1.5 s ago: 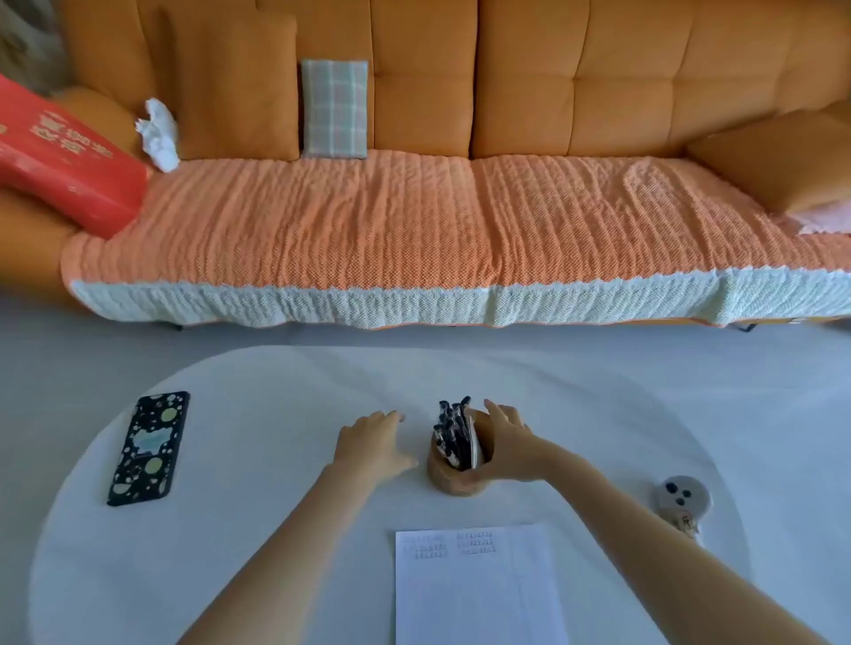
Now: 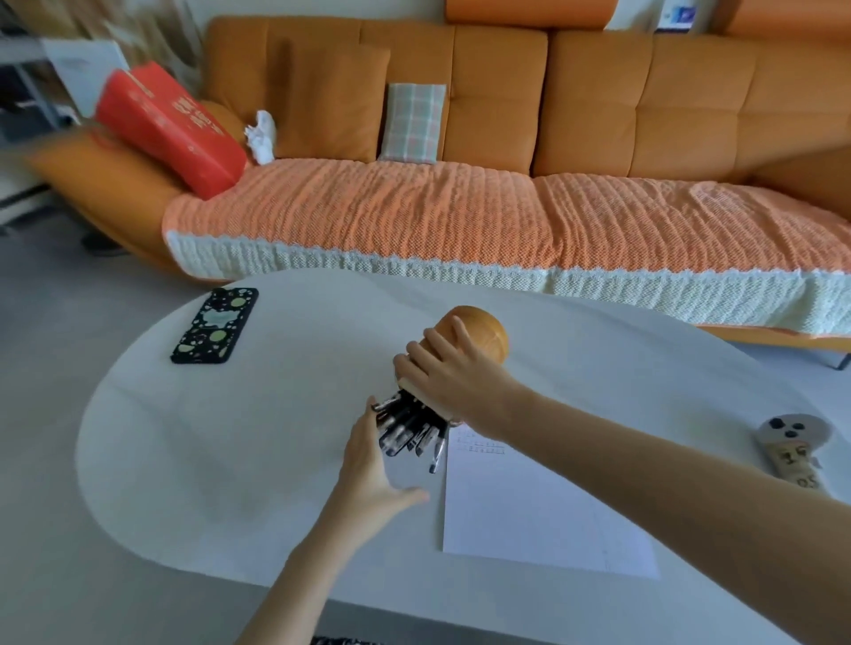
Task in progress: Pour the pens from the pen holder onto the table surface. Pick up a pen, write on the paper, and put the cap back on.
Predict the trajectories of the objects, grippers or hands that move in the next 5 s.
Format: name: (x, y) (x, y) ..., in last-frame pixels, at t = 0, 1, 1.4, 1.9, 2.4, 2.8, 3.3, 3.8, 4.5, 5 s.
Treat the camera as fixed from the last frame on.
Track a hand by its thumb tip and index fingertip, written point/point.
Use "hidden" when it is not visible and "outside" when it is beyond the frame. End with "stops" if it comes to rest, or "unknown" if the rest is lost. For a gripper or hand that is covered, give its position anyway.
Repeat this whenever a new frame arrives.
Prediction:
bamboo pen holder: (465, 346) (458, 316) (494, 313) (506, 347) stops
bunch of gel pens: (410, 423) (369, 456) (368, 449) (368, 450) (365, 438) (353, 445) stops
red gel pen: hidden hidden (383, 418) (412, 439) (413, 445) (421, 461) (464, 432) (488, 427) (514, 420) (569, 443)
clear gel pen with black grip: hidden (403, 402) (399, 405) (408, 419) stops
left hand: (433, 487)/(373, 392) (403, 430)/(377, 419) (396, 419)/(358, 388) (415, 431)/(373, 397) (414, 455)/(399, 446) (408, 488)/(400, 478) (442, 459)/(437, 461) (469, 440)/(475, 462) (481, 441)/(497, 455) (482, 518)/(481, 455)
right hand: (449, 397)/(413, 357) (442, 348)/(422, 313) (478, 340)/(511, 269) (485, 354)/(530, 301) (502, 364)/(570, 305) (516, 462)/(509, 443) (446, 440)/(438, 453) (478, 425)/(467, 446) (498, 421)/(487, 438) (530, 426)/(545, 437)

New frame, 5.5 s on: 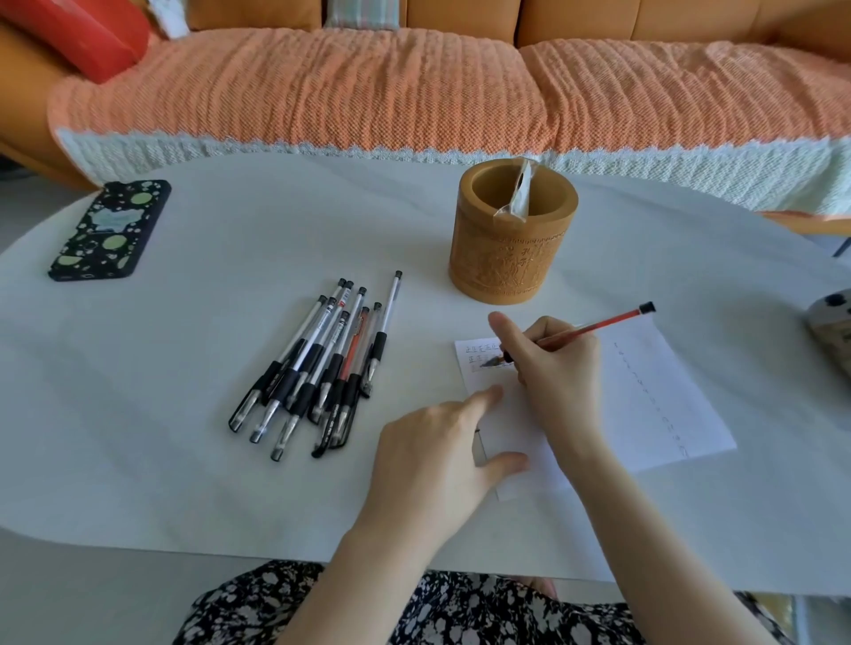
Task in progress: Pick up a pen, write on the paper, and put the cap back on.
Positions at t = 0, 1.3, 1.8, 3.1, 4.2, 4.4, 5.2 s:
red gel pen: (569, 335) (555, 337) (552, 336) (547, 337) (592, 322) (588, 328) (526, 340)
left hand: (537, 440)/(506, 360) (536, 441)/(505, 364) (535, 441)/(504, 369) (537, 440)/(504, 371) (453, 395)/(477, 354) (471, 404)/(465, 339) (470, 379)/(478, 380)
right hand: (495, 315)/(521, 364) (502, 330)/(524, 366) (501, 338)/(522, 369) (497, 336)/(521, 368) (546, 279)/(526, 323) (531, 294)/(543, 333) (493, 332)/(472, 361)

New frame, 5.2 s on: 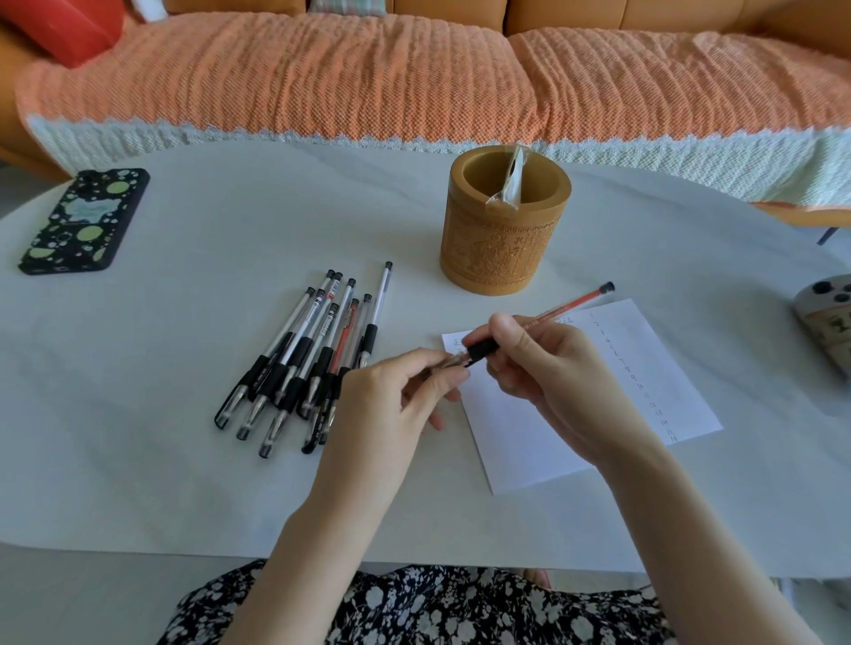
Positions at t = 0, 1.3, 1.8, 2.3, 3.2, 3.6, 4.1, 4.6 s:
red gel pen: (521, 330) (508, 298) stops
clear gel pen with black grip: (372, 324) (372, 324) (394, 330) (475, 326) (572, 306) (554, 325) (547, 330) (547, 329)
left hand: (464, 370)/(472, 370) (383, 354)/(395, 329) (378, 351)/(385, 318) (446, 359)/(452, 325) (482, 374)/(454, 348) (497, 400)/(469, 352) stops
right hand: (488, 321)/(466, 351) (536, 291)/(514, 311) (518, 315)/(493, 319) (462, 305)/(451, 324) (546, 282)/(555, 300) (478, 305)/(514, 351) (501, 324)/(523, 354) (500, 323)/(521, 353)

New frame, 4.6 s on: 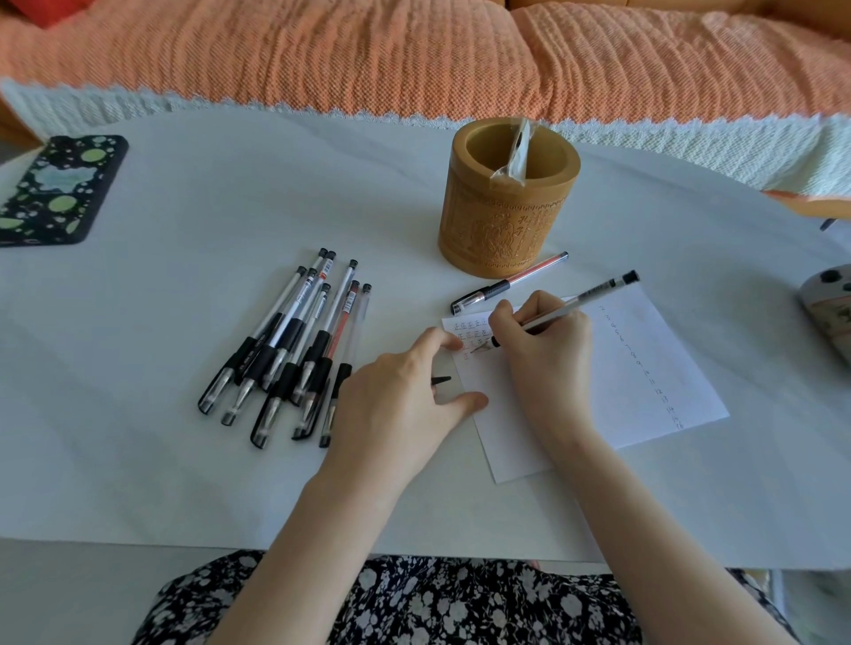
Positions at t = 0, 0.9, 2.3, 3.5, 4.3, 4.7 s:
clear gel pen with black grip: (556, 313) (557, 313) (557, 313) (563, 312) (590, 292) (566, 300)
left hand: (496, 389)/(465, 340) (494, 391)/(464, 342) (496, 388)/(465, 341) (497, 386)/(465, 336) (453, 356)/(473, 310) (468, 367)/(484, 305)
right hand: (502, 307)/(523, 338) (503, 309)/(525, 338) (502, 309)/(524, 338) (509, 316)/(536, 334) (538, 269)/(530, 302) (513, 291)/(509, 324)

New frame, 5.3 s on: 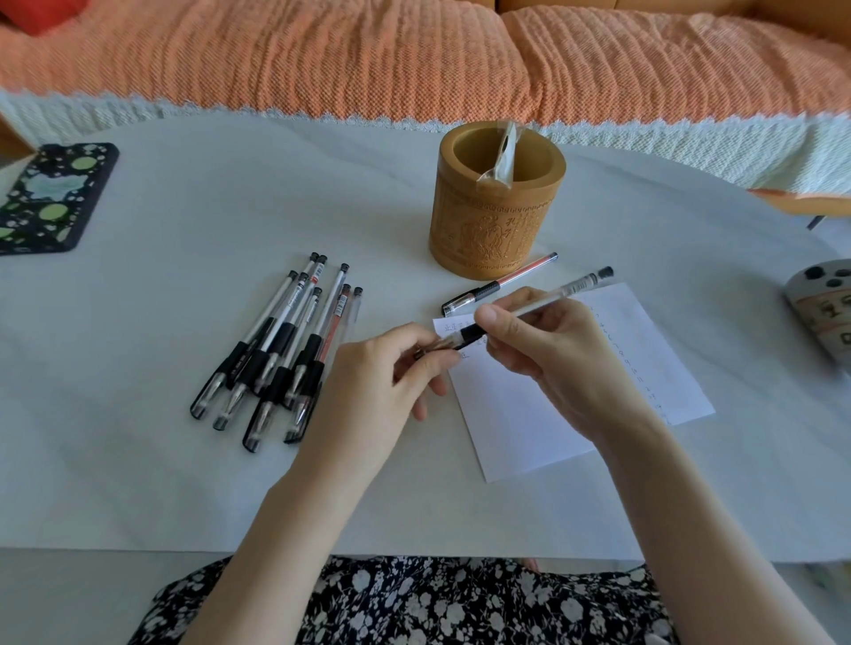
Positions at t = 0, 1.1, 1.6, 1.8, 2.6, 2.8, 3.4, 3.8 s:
clear gel pen with black grip: (515, 313) (510, 290) stops
clear gel pen with black grip: (339, 354) (339, 354) (457, 326) (469, 317) (509, 309) (581, 286) (573, 308) (558, 305)
left hand: (456, 351)/(455, 365) (370, 340)/(376, 323) (447, 338)/(429, 314) (463, 344)/(435, 305) (488, 344)/(479, 342) (485, 377)/(457, 346) (488, 383)/(460, 339) (487, 384)/(459, 340)
right hand: (477, 313)/(482, 325) (534, 286)/(519, 303) (470, 282)/(450, 311) (501, 265)/(477, 295) (493, 299)/(485, 307) (554, 271)/(526, 276) (484, 287)/(515, 339) (493, 301)/(519, 343)

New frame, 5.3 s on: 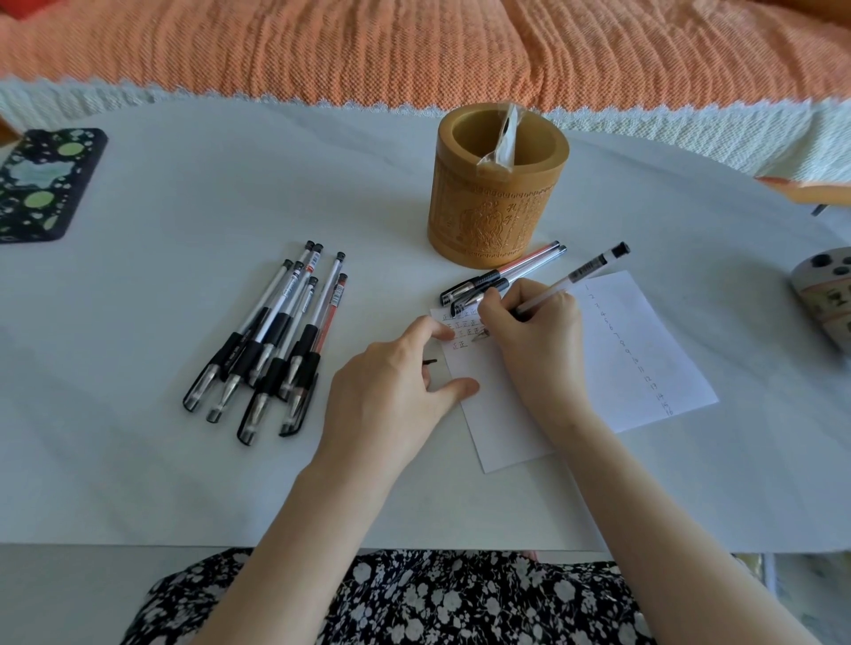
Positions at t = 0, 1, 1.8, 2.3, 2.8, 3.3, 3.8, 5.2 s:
clear gel pen with black grip: (553, 291) (553, 290) (571, 292) (594, 288) (529, 299) (559, 308) outside outside
left hand: (485, 375)/(457, 331) (487, 374)/(459, 330) (475, 357)/(485, 283) (492, 364)/(480, 270) (479, 338)/(484, 344) (521, 342)/(518, 379) outside (312, 386)/(316, 363)
right hand: (489, 296)/(512, 330) (486, 302)/(518, 329) (514, 271)/(524, 312) (534, 267)/(540, 309) (504, 292)/(480, 329) (517, 306)/(505, 343) outside (480, 384)/(482, 370)

